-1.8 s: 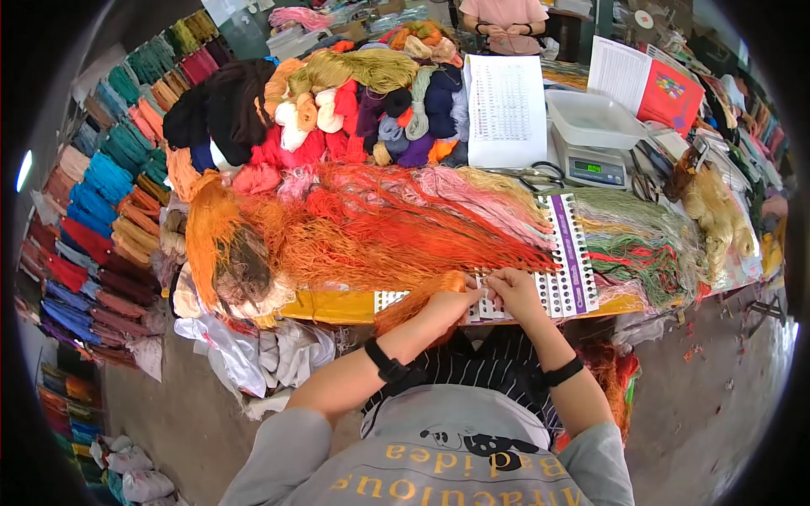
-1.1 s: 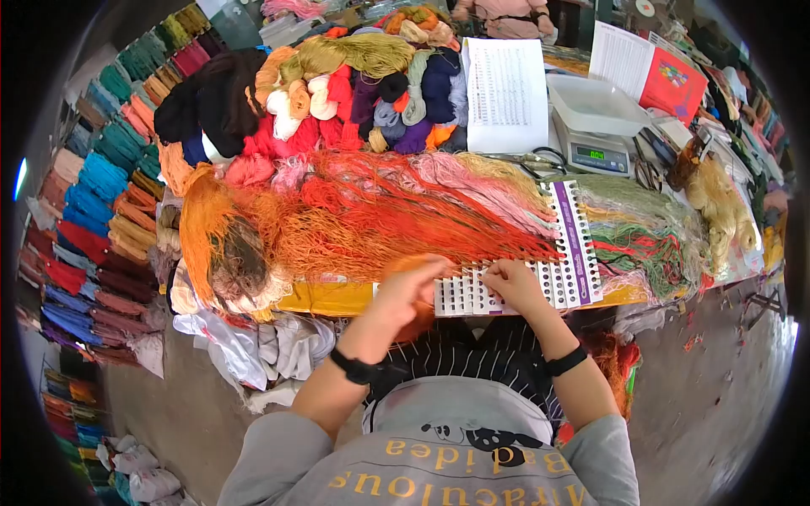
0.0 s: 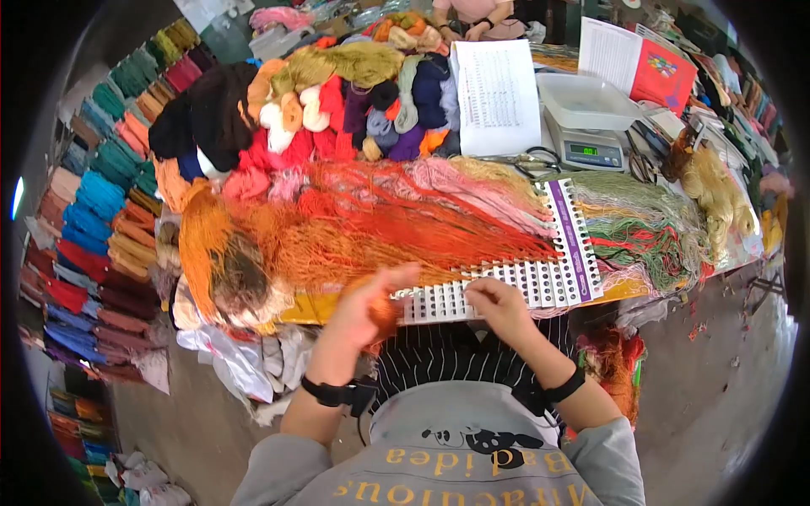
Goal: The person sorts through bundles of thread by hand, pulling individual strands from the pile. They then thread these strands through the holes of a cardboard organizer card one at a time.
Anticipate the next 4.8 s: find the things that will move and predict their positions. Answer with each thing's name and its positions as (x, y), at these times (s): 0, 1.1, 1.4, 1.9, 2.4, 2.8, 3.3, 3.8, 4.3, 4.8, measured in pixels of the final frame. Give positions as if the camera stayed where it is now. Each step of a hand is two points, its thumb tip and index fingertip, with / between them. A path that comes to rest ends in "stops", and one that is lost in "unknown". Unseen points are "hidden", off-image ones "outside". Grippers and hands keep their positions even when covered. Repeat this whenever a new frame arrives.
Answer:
orange thread bundle: (381, 310) (403, 321) (323, 316) (454, 318) (445, 285) (415, 301) (349, 289) (441, 326) (439, 313) (436, 313)
orange thread strand: hidden (485, 291) (557, 339) (488, 279) (489, 268) (467, 263) (431, 258) hidden hidden hidden
left hand: (379, 262)/(409, 263) (398, 277)/(421, 295) (288, 262)/(312, 245) (476, 278)/(486, 280) (488, 275)/(491, 279) (434, 247)/(446, 244) (330, 222)/(335, 225) (445, 282)/(473, 288) (441, 268)/(465, 271) (438, 265)/(462, 267)
right hand: (470, 294)/(470, 291) (580, 271)/(570, 267) (720, 297)/(720, 289) (501, 273)/(500, 278) (497, 271)/(497, 275) (498, 278)/(499, 281) (498, 274)/(499, 281) (461, 311)/(455, 310) (489, 298)/(480, 307) (492, 302)/(485, 313)

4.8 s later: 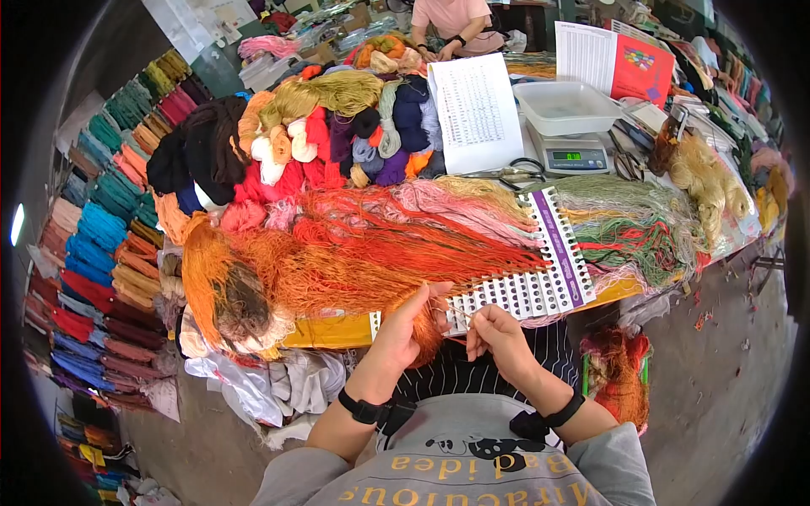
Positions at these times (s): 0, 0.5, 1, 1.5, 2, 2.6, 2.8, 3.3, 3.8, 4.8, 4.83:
orange thread bundle: (425, 330) (424, 334) (329, 338) (456, 330) (451, 297) (444, 310) (367, 314) (416, 341) (435, 336) (367, 340) (356, 339)
orange thread strand: (457, 339) (456, 339) (536, 347) (491, 289) (488, 281) (486, 285) (435, 276) hidden hidden hidden hidden
orange thread strand: hidden hidden hidden hidden hidden hidden hidden hidden (462, 310) (522, 320) (535, 325)
left hand: (423, 284)/(447, 285) (423, 285)/(453, 284) (288, 287)/(310, 262) (479, 287)/(489, 289) (489, 287)/(491, 292) (479, 296)/(480, 304) (357, 252)/(365, 253) (411, 289)/(444, 290) (435, 291)/(469, 293) (329, 282)/(348, 294) (312, 282)/(332, 288)
right hand: (478, 316)/(472, 327) (474, 330)/(471, 337) (710, 295)/(710, 289) (500, 285)/(500, 290) (497, 283)/(499, 288) (497, 288)/(498, 292) (498, 284)/(500, 294) (465, 318)/(461, 316) (474, 314)/(470, 323) (689, 278)/(682, 269) (704, 284)/(698, 275)

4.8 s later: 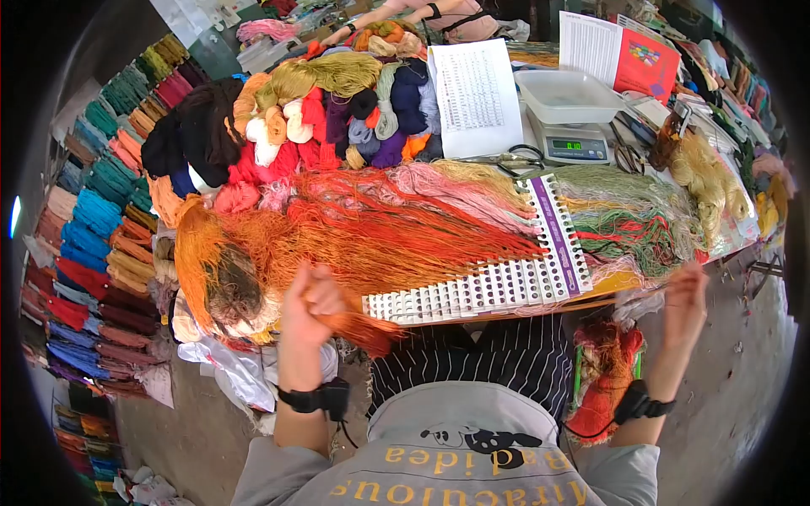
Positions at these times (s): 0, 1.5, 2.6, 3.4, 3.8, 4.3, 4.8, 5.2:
orange thread bundle: (347, 323) (423, 307) (421, 323) (429, 315) (431, 317) (426, 314) (362, 328) (424, 305)
orange thread strand: (532, 312) (478, 267) hidden hidden hidden hidden hidden hidden
orange thread strand: hidden hidden hidden (463, 295) (462, 302) (469, 297) (527, 309) (541, 266)
left hand: (303, 263)/(323, 270) (448, 244)/(458, 247) (423, 277)/(451, 278) (430, 269)/(461, 272) (432, 271)/(465, 277) (426, 269)/(459, 275) (320, 267)/(346, 279) (424, 254)/(446, 245)
right hand: (703, 281)/(697, 272) (501, 274)/(505, 277) (464, 303)/(460, 302) (490, 297)/(482, 306) (476, 313)/(473, 315) (495, 301)/(489, 313) (695, 281)/(687, 271) (616, 269)/(614, 261)

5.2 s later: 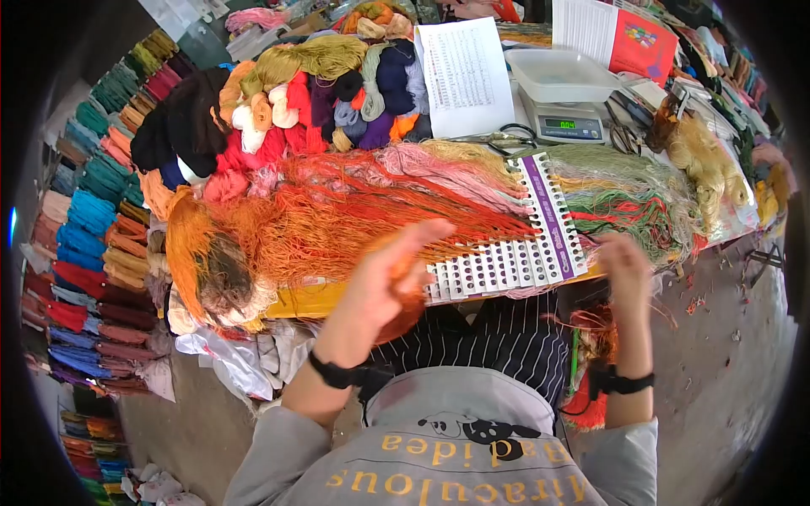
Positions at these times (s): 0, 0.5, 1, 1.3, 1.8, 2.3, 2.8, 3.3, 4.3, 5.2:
orange thread bundle: (408, 288) (459, 289) (447, 261) (426, 273) (430, 273) (439, 258) (439, 275) (414, 282) (382, 303) (425, 304)
orange thread strand: (532, 247) (502, 249) (494, 248) (480, 246) (482, 243) (485, 248) (486, 246) (478, 243) hidden hidden
left hand: (407, 234)/(430, 225) (495, 252)/(502, 254) (489, 249)/(491, 254) (444, 213)/(455, 211) (450, 220)/(461, 221) (475, 233)/(475, 234) (464, 228)/(466, 230) (442, 225)/(458, 204) (380, 252)/(411, 255) (429, 258)/(464, 267)
right hand: (612, 250)/(610, 243) (508, 248)/(509, 254) (504, 250)/(505, 252) (505, 254)/(508, 258) (504, 256)/(508, 260) (504, 258)/(507, 261) (504, 258)/(507, 260) (507, 255)/(509, 258) (477, 280)/(476, 276) (460, 298)/(455, 297)

